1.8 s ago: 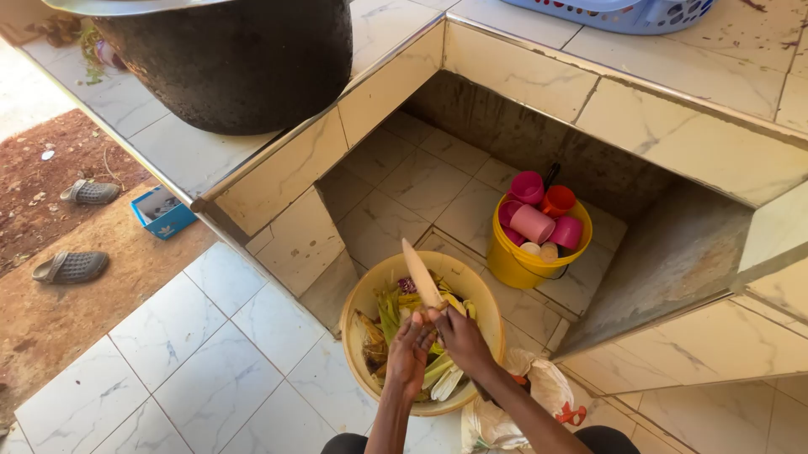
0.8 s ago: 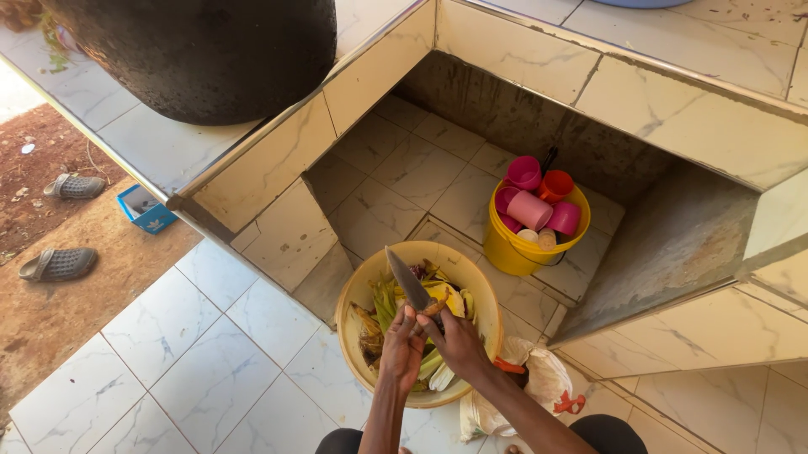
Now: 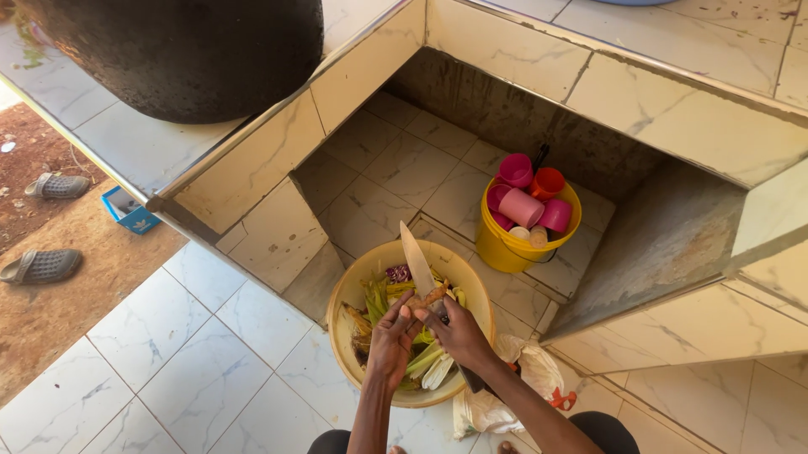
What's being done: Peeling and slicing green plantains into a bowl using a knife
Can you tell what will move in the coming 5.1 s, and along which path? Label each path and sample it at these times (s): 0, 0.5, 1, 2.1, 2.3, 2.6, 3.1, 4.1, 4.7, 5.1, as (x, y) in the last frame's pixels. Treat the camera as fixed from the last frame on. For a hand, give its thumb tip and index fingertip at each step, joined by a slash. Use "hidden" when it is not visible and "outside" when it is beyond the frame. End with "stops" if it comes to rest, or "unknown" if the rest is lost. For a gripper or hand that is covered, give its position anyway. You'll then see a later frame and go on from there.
large kitchen knife with black handle: (425, 281) (417, 290) (419, 286) (417, 290) (418, 288) (413, 295) (420, 284) (416, 284) (423, 284) (417, 288)
left hand: (407, 308)/(412, 292) (407, 311)/(411, 292) (393, 301)/(410, 289) (399, 305)/(417, 302) (399, 308)/(412, 294) (402, 308)/(410, 294) (403, 309)/(402, 289) (404, 311)/(396, 292) (408, 309)/(415, 292) (410, 312)/(408, 290)
right hand: (420, 312)/(433, 323) (418, 314)/(426, 327) (410, 313)/(422, 322) (415, 313)/(433, 327) (414, 317)/(437, 329) (416, 315)/(430, 333) (414, 313)/(418, 311) (414, 311)/(416, 311) (418, 310)/(439, 323) (417, 315)/(434, 331)

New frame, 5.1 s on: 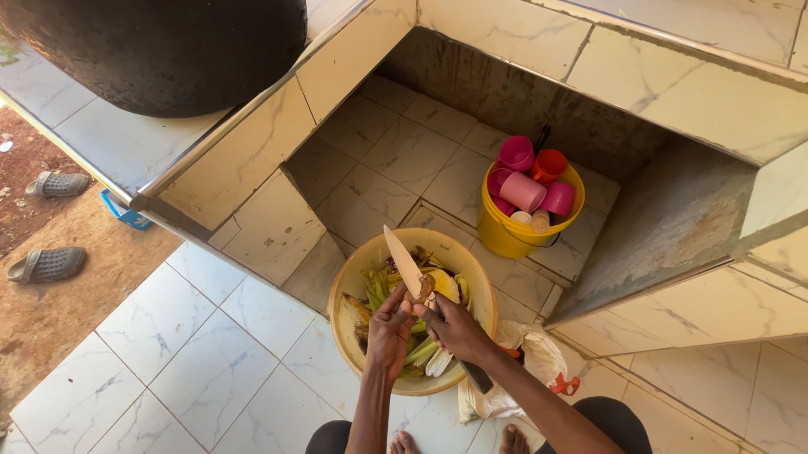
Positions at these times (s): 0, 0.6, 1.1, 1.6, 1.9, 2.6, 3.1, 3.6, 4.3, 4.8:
large kitchen knife with black handle: (415, 280) (415, 280) (420, 277) (411, 278) (419, 273) (421, 274) (426, 274) (422, 282) (409, 303) (428, 294)
small brown potato: (413, 300) (408, 301) (410, 299) (407, 300) (413, 306) (409, 296) (415, 303) (410, 308) (381, 297) (377, 300)
left hand: (409, 303)/(407, 282) (379, 291)/(413, 284) (409, 302)/(405, 284) (393, 297)/(403, 284) (403, 303)/(416, 299) (408, 308)/(398, 293) (403, 297)/(423, 297) (407, 306)/(419, 288) (379, 301)/(369, 286) (375, 301)/(371, 294)
right hand: (416, 307)/(434, 322) (419, 301)/(410, 312) (417, 294)/(430, 320) (414, 304)/(419, 320) (418, 305)/(437, 317) (418, 303)/(422, 317) (420, 302)/(443, 314) (420, 311)/(429, 316) (419, 314)/(430, 305) (438, 279)/(438, 329)

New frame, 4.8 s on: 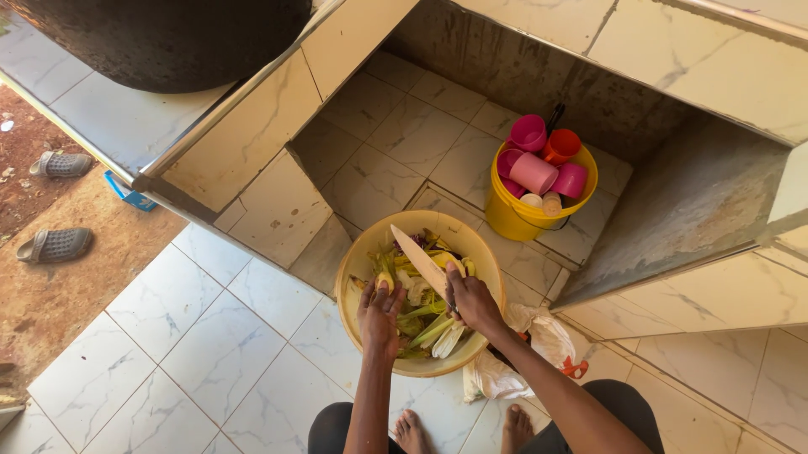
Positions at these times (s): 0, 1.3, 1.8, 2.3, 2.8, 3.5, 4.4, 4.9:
large kitchen knife with black handle: (437, 277) (439, 263) (427, 262) (426, 272) (423, 262) (430, 257) (425, 268) (426, 262)
small brown potato: (385, 282) (423, 283) (419, 284) stops
left hand: (383, 284)/(378, 276) (419, 284)/(427, 262) (417, 282)/(420, 260) (413, 285)/(419, 263) (413, 283)/(410, 260) (418, 287)/(412, 267) (412, 284)/(422, 277) (415, 290)/(424, 269)
right hand: (448, 262)/(447, 312) (429, 281)/(445, 299) (429, 276)/(437, 303) (426, 295)/(439, 307) (424, 286)/(437, 306) (427, 283)/(435, 301) (428, 287)/(437, 279) (432, 280)/(439, 307)

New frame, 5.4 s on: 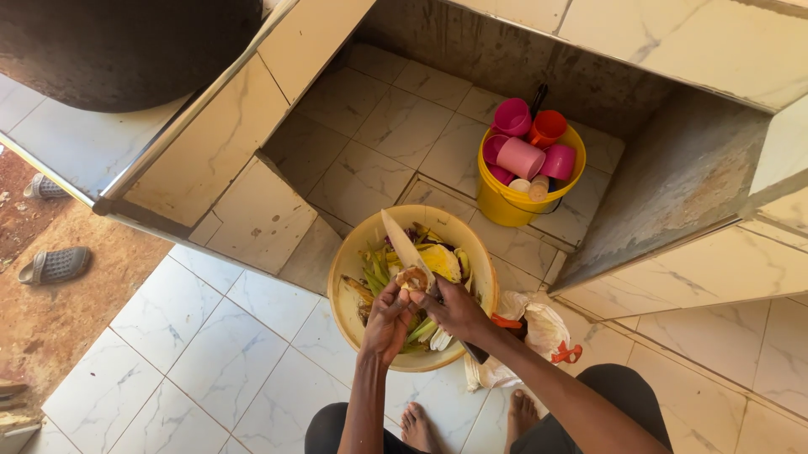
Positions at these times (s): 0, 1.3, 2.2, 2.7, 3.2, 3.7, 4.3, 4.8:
large kitchen knife with black handle: (413, 261) (421, 252) (414, 264) (412, 270) (411, 263) (414, 264) (405, 282) (392, 289)
small brown potato: (409, 285) (408, 278) (409, 294) (408, 296) (372, 274) (396, 281) (396, 295) (394, 298)
left hand: (410, 288)/(412, 265) (405, 287)/(399, 275) (399, 295)/(406, 272) (402, 295)/(405, 272) (362, 278)/(365, 256) (378, 276)/(392, 265) (383, 271)/(406, 262) (385, 281)/(403, 266)
right hand: (413, 291)/(429, 306) (417, 280)/(423, 271) (413, 290)/(428, 304) (412, 287)/(429, 300) (413, 290)/(430, 270) (400, 280)/(409, 282) (390, 296)/(409, 302) (390, 308)/(410, 306)

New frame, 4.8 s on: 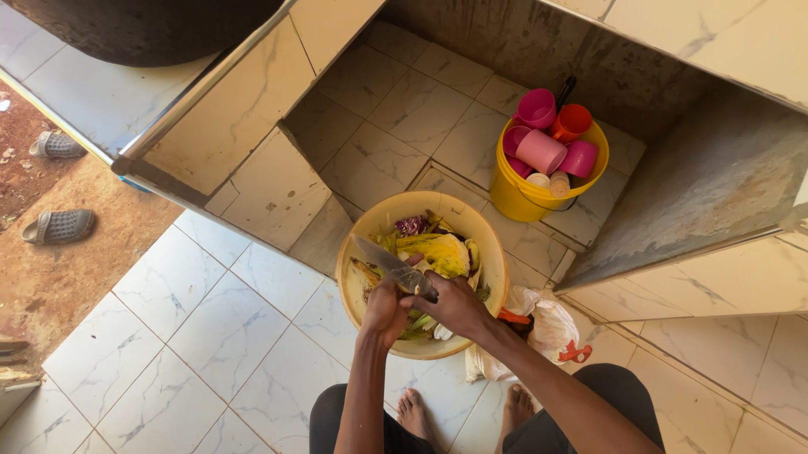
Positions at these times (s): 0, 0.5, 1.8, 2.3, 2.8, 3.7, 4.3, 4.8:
large kitchen knife with black handle: (407, 275) (422, 264) (458, 242) (528, 222) (529, 231) (436, 262) (432, 254) (439, 243)
right hand: (403, 294)/(423, 294) (408, 282)/(421, 271) (454, 264)/(456, 245) (525, 235)/(531, 236) (522, 241)/(529, 242) (422, 288)/(439, 266) (430, 272)/(439, 290) (433, 267)/(451, 251)

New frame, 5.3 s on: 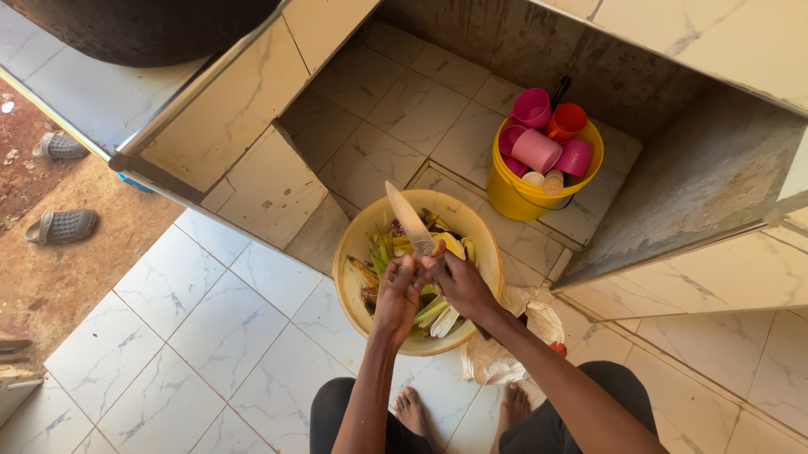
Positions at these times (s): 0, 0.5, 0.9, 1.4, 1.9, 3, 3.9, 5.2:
right hand: (426, 257)/(434, 276) (423, 263)/(441, 275) (423, 262)/(435, 281) (422, 262)/(428, 277) (425, 260)/(424, 270) (423, 265)/(431, 278) (425, 258)/(427, 267) (415, 272)/(422, 282)

